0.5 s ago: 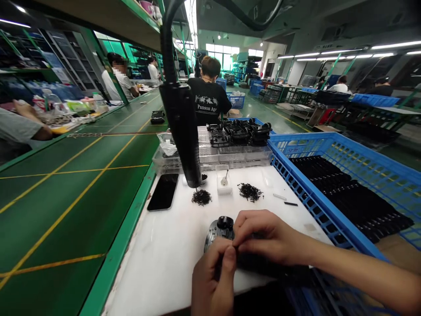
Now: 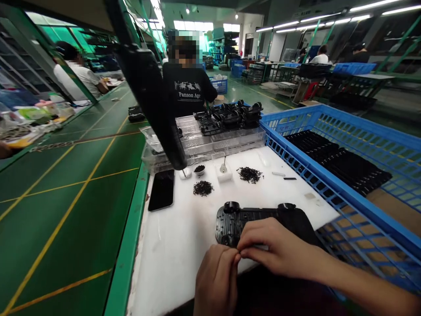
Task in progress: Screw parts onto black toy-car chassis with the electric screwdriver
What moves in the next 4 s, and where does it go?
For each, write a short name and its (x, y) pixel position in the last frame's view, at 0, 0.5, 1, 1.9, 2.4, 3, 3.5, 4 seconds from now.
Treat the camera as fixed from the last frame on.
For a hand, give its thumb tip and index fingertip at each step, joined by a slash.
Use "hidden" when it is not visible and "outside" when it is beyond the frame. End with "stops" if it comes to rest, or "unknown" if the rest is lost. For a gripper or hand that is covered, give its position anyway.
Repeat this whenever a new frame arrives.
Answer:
black toy-car chassis: (263, 226) (263, 219) (265, 214) (262, 214) (259, 212) (259, 213) (259, 215) (258, 218)
left hand: (232, 258)/(242, 258) (240, 247)/(231, 242) (238, 242)/(230, 234) (233, 241)/(228, 235) (233, 233)/(224, 229) (231, 231)/(223, 230) (228, 235)/(222, 232) (223, 231)/(218, 227)
right hand: (243, 255)/(239, 260) (246, 222)/(248, 224) (243, 216)/(245, 216) (241, 214)/(242, 216) (238, 212)/(237, 215) (242, 216)/(243, 219) (244, 223)/(241, 223) (241, 211)/(236, 213)

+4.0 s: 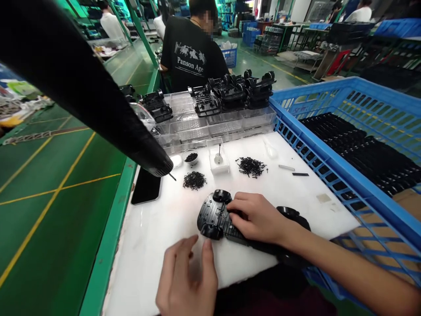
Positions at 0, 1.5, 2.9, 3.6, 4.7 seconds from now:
black toy-car chassis: (253, 228) (250, 235) (250, 235) (259, 236) (245, 235)
black electric screwdriver: (86, 92) (86, 92) (86, 92) (133, 75) (237, 151)
left hand: (207, 241)/(202, 234) (221, 237)/(220, 223) (224, 235)/(220, 220) (226, 238)/(226, 219) (218, 236)/(215, 217)
right hand: (234, 214)/(227, 215) (231, 218)/(232, 224) (237, 226)/(231, 230) unknown

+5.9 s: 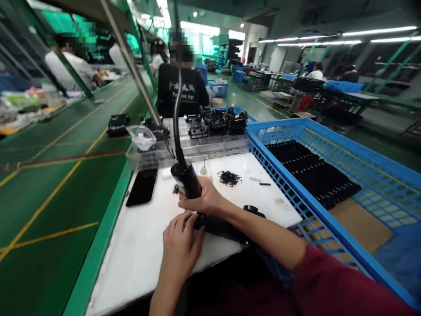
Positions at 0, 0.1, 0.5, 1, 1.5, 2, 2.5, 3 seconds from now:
black toy-car chassis: (224, 226) (227, 225) (229, 222) (231, 223) (232, 227) (228, 220) stops
black electric screwdriver: (188, 183) (192, 176) (180, 168) (174, 171) (170, 172) (182, 143) (188, 155) (192, 153)
left hand: (201, 225)/(200, 213) (202, 224)/(200, 212) (203, 221)/(200, 210) (202, 221)/(201, 211) (202, 221)/(200, 211) (180, 188)/(179, 185) (173, 189)/(174, 189) (185, 187)/(187, 188)
right hand: (181, 203)/(188, 193) (183, 200)/(190, 187) (180, 202)/(191, 191) (183, 202)/(187, 184) (181, 206)/(185, 184) (191, 162)/(198, 152) (190, 171)/(198, 161) (188, 166)/(189, 151)

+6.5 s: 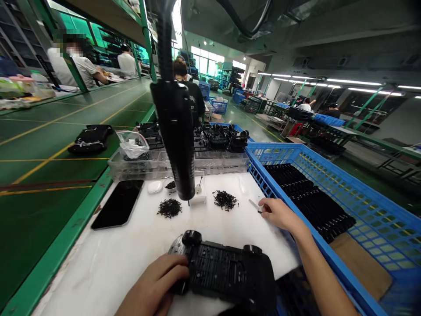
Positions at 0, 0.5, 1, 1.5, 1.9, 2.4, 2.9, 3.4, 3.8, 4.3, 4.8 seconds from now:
black toy-car chassis: (222, 272) (216, 275) (219, 286) (220, 285) (219, 285) (221, 283) (221, 294) (218, 292) (215, 298) outside (232, 315)
small black plastic strip: (261, 212) (261, 221) (263, 225) (218, 257) (220, 256) (221, 254) hidden hidden hidden hidden hidden
small white squeeze bottle: (243, 187) (243, 187) (243, 187) (243, 187) (243, 187) (243, 187) (243, 187) (243, 187) (248, 189) (283, 245) (273, 243)
left hand: (166, 291)/(189, 274) (179, 281)/(207, 273) (204, 291)/(222, 278) (200, 272)/(207, 254) (215, 294)/(217, 253) (216, 295)/(226, 246) (225, 301)/(232, 242) (224, 267)/(226, 232) (220, 242)/(226, 236) (218, 259)/(230, 245) (220, 253)/(230, 242)
right hand: (265, 214)/(259, 209) (267, 224)/(262, 220) (258, 228)/(254, 228) (227, 254)/(222, 256) (231, 254)/(224, 258) (233, 255)/(224, 260) (231, 256)/(223, 263) (247, 194)/(248, 193) (244, 191)/(252, 195) (282, 239)/(279, 247) (267, 240)/(273, 253)

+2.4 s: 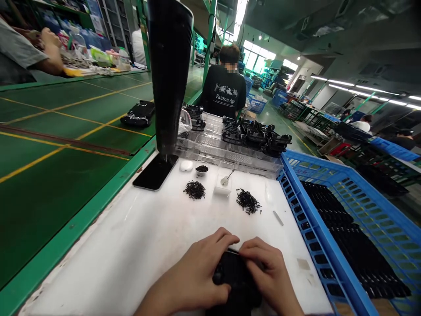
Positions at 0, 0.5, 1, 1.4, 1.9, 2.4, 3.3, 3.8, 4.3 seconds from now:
black toy-car chassis: (236, 285) (234, 294) (232, 291) (230, 295) outside outside outside (228, 309) (228, 309)
small white squeeze bottle: (269, 194) (269, 194) (269, 194) (276, 197) (313, 277) (300, 269) (301, 269) (289, 266) (285, 263)
left hand: (225, 292)/(244, 248) (233, 304)/(250, 246) (238, 268)/(245, 232) (240, 241)/(244, 236) (231, 255)/(246, 248) (234, 251)/(247, 244) (237, 252)/(246, 250) (247, 234)/(235, 254) (247, 232)/(236, 254)
right hand: (248, 259)/(239, 261) (246, 260)/(237, 263) (276, 202)/(275, 201) (273, 198)/(279, 204) (317, 271)/(309, 278) (295, 263)/(298, 280) (297, 267)/(298, 280) (283, 264)/(286, 277) (279, 261)/(284, 274)

